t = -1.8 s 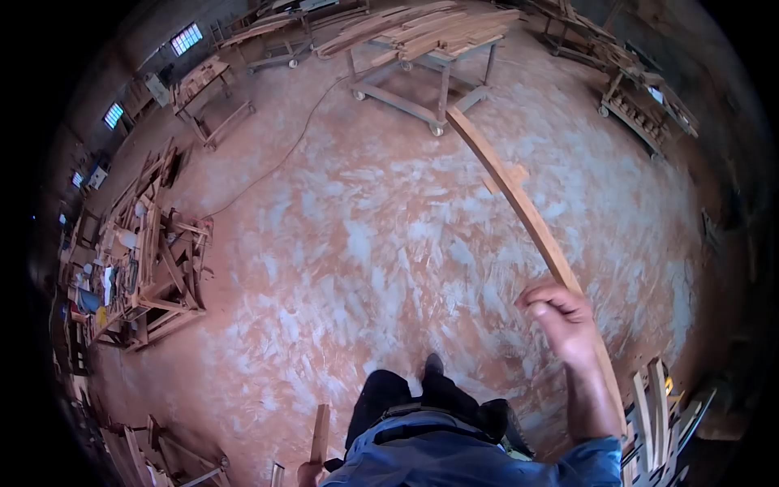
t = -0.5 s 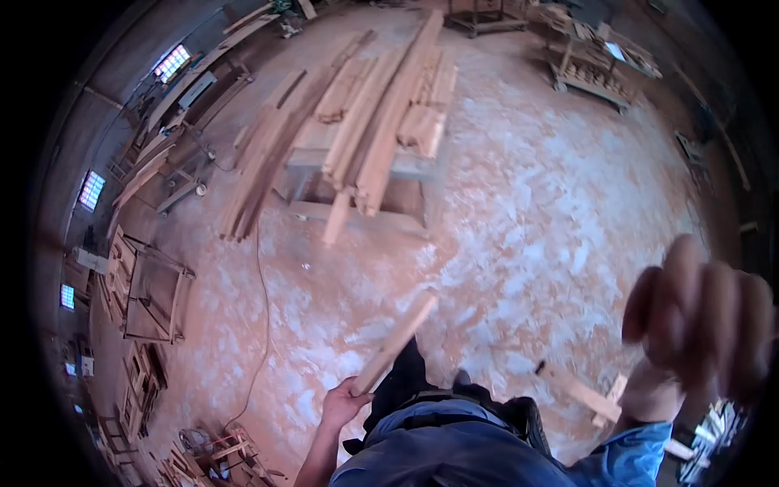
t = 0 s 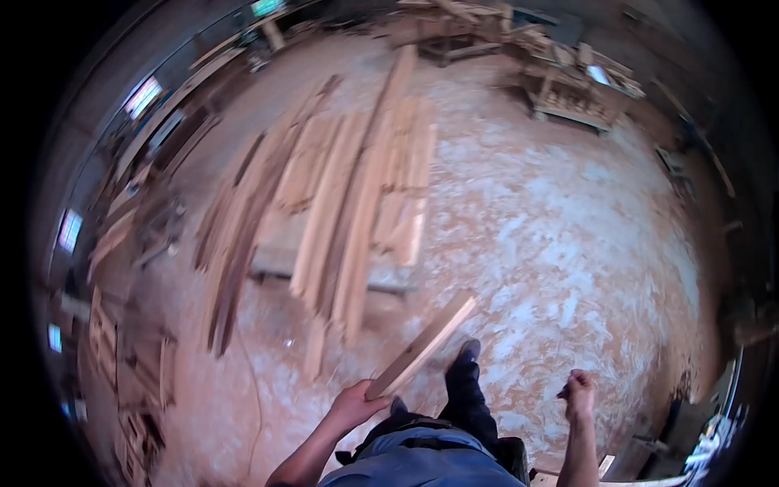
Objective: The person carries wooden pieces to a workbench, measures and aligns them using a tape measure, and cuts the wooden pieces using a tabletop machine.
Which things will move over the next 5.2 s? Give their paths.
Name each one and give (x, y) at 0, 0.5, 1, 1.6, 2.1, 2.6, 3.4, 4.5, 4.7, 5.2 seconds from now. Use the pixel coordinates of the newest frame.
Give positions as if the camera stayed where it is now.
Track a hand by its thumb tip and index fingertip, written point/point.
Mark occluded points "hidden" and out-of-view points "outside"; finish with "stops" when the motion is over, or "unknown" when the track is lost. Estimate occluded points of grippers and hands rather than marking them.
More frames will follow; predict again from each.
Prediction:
wooden rail with tenon and white streak: (402, 368) (481, 216) (515, 129) (527, 72) (468, 10) (459, 1) (446, 6) stops
left hand: (388, 402)/(380, 386) (473, 245)/(460, 242) (515, 137)/(505, 141) (525, 72)/(520, 76) (481, 17)/(477, 18) (467, 0)/(463, 1) (451, 8)/(444, 10) stops
right hand: (569, 375)/(571, 372) (642, 206)/(637, 214) (657, 55)/(649, 56) (609, 42)/(604, 42) (517, 46)/(516, 43) (490, 26)/(486, 26) (481, 20)/(481, 22) stops

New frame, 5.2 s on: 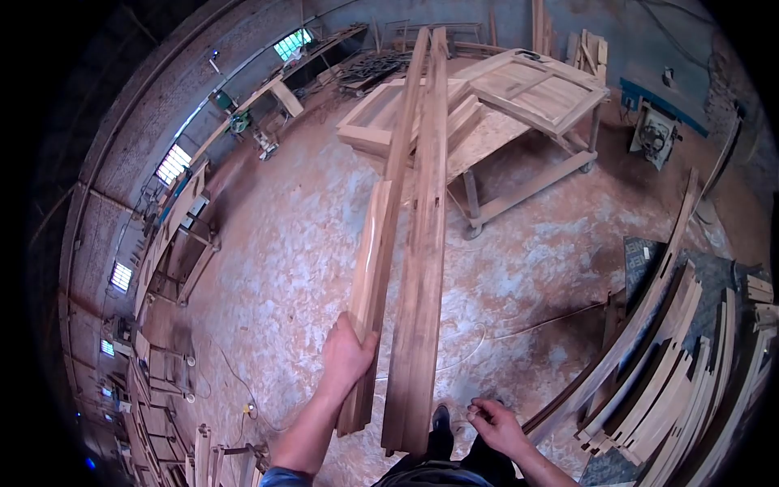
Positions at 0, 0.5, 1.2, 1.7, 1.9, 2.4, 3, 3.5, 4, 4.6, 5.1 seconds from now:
wooden rail with tenon and white streak: (366, 298) (396, 315) (396, 313) (398, 311) (398, 311) (395, 323) (394, 333) (394, 332) (395, 328) (387, 334) (385, 433)
left hand: (374, 335)/(345, 314) (408, 357)/(376, 338) (407, 360)/(376, 341) (407, 362)/(378, 340) (408, 362)/(378, 339) (408, 359)/(380, 340) (409, 358)/(381, 344) (407, 357)/(383, 343) (412, 361)/(384, 339) (396, 377)/(369, 348) outside/(350, 480)
right hand: (468, 417)/(472, 403) (474, 409)/(476, 396) (478, 400)/(479, 391) (481, 396)/(481, 386) (483, 395)/(484, 385) (482, 406)/(479, 396) (479, 422)/(473, 416) (482, 441)/(479, 435) (485, 445)/(482, 438) (481, 418)/(479, 412) (408, 411)/(404, 382)

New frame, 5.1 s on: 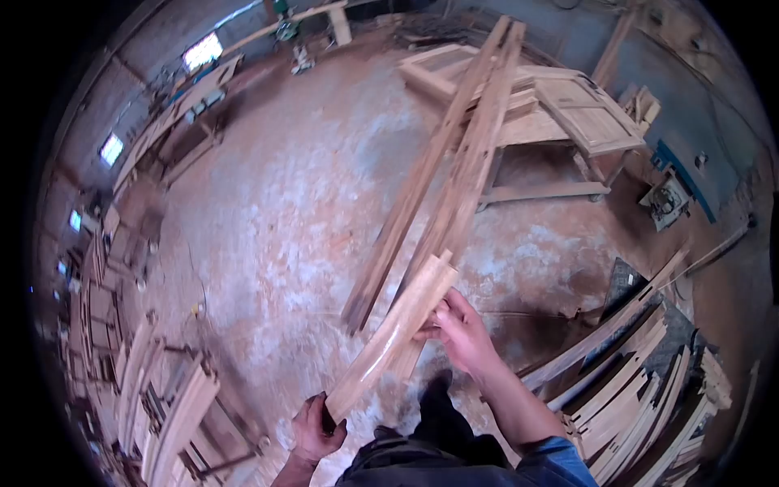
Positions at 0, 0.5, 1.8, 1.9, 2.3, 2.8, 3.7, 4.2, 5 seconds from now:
wooden rail with tenon and white streak: (387, 341) outside outside outside outside hidden hidden hidden hidden
left hand: (340, 421)/(322, 393) outside outside outside outside unknown
right hand: (433, 313)/(430, 287) (269, 484)/(257, 473) outside outside unknown

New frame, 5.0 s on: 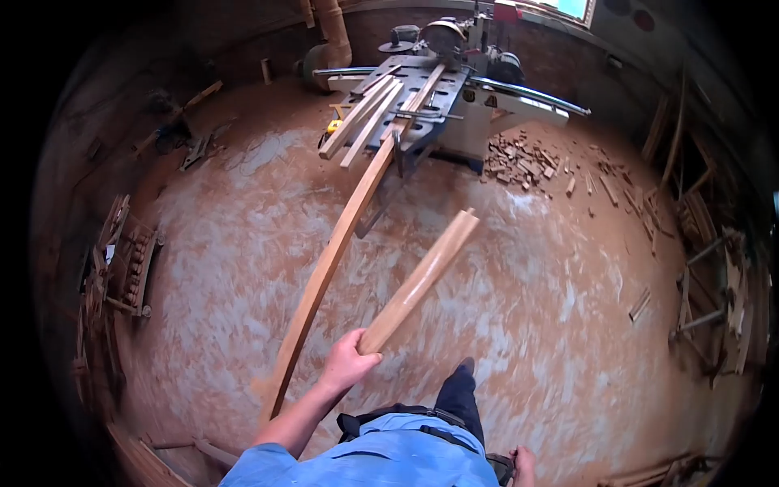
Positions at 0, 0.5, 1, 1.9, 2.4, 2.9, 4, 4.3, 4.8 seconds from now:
wooden rail with tenon and white streak: (392, 317) (370, 214) (357, 132) (344, 100) (349, 107) (395, 128) (387, 132) stops
claw hammer with wooden handle: (380, 78) (380, 78) (380, 78) (380, 78) (380, 78) (374, 88) (438, 68) (440, 81) (440, 79)
left hand: (380, 356)/(370, 332) (381, 233)/(363, 228) (366, 135)/(348, 136) (349, 92)/(340, 93) (354, 97)/(341, 100) (386, 118)/(373, 121) (382, 127)/(369, 122) (397, 108)/(384, 107) (404, 114)/(388, 110)
right hand: (520, 445)/(515, 448) (556, 280)/(553, 285) (538, 216)/(536, 222) (514, 126)/(513, 130) (425, 66)/(423, 64) (393, 74)/(386, 72) (442, 72)/(440, 77) (438, 82)/(439, 89) (438, 81)/(440, 88)

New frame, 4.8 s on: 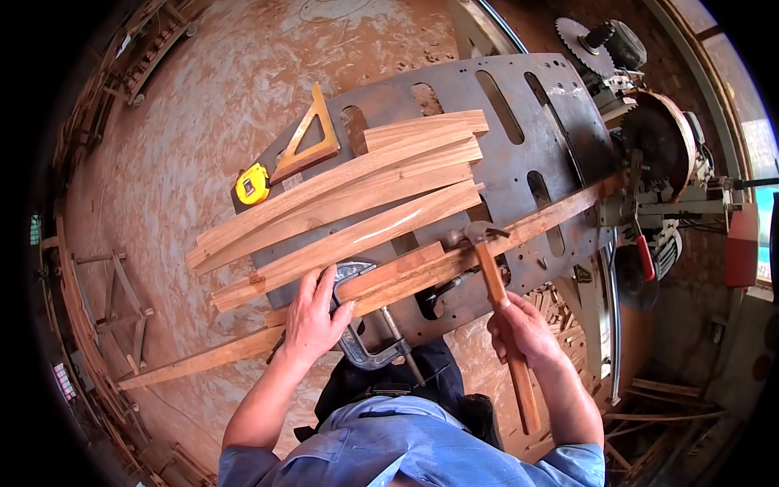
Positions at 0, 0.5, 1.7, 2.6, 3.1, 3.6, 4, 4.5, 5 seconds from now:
claw hammer with wooden handle: (502, 310) (508, 307) (512, 307) (491, 106) (443, 87) (448, 96) stops
plain narrow wooden rail: (341, 211) (341, 211) (341, 211) (341, 211) (341, 211) (341, 211) (342, 205) (345, 203) (411, 226)
left hand: (348, 305)/(332, 266) (347, 305)/(332, 266) (347, 305)/(331, 267) (349, 306)/(332, 271) (346, 304)/(330, 270) (271, 250)/(262, 223) (294, 216)/(284, 186) (311, 251)/(302, 230) (421, 275)/(397, 236)
right hand: (504, 295)/(492, 301) (505, 290)/(493, 295) (509, 298)/(495, 307) (492, 78)/(481, 94) (442, 67)/(444, 80) (510, 292)/(501, 293) (488, 323)/(484, 318) (503, 315)/(500, 304) (570, 329)/(567, 317)

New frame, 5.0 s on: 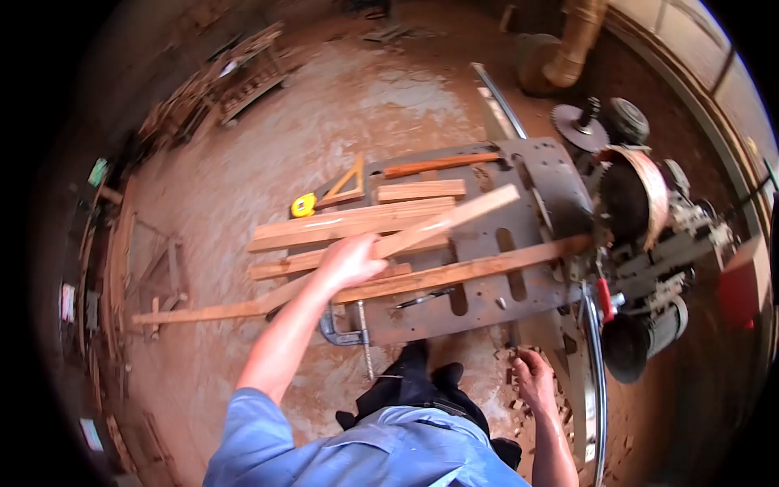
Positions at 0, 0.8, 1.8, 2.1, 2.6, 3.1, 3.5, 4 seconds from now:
plain narrow wooden rail: (389, 245) (430, 235) (498, 266) (497, 268) (500, 268) (534, 257) (548, 258) (554, 261)
toggle clamp lever with red handle: (605, 300) (605, 300) (605, 301) (604, 311) (603, 311) (600, 311) (599, 327) (599, 327)
left hand: (379, 265)/(372, 241) (418, 241)/(416, 231) (497, 271)/(497, 254) (527, 266)/(519, 254) (528, 261)/(519, 260) (534, 260)/(527, 251) (544, 287)/(546, 253) (534, 288)/(542, 253)
right hand: (516, 361)/(518, 352) (471, 280)/(478, 260) (593, 298)/(609, 276) (596, 310)/(600, 297) (592, 315)/(602, 298) (596, 313)/(606, 299) (645, 338)/(650, 328) (754, 341)/(754, 339)

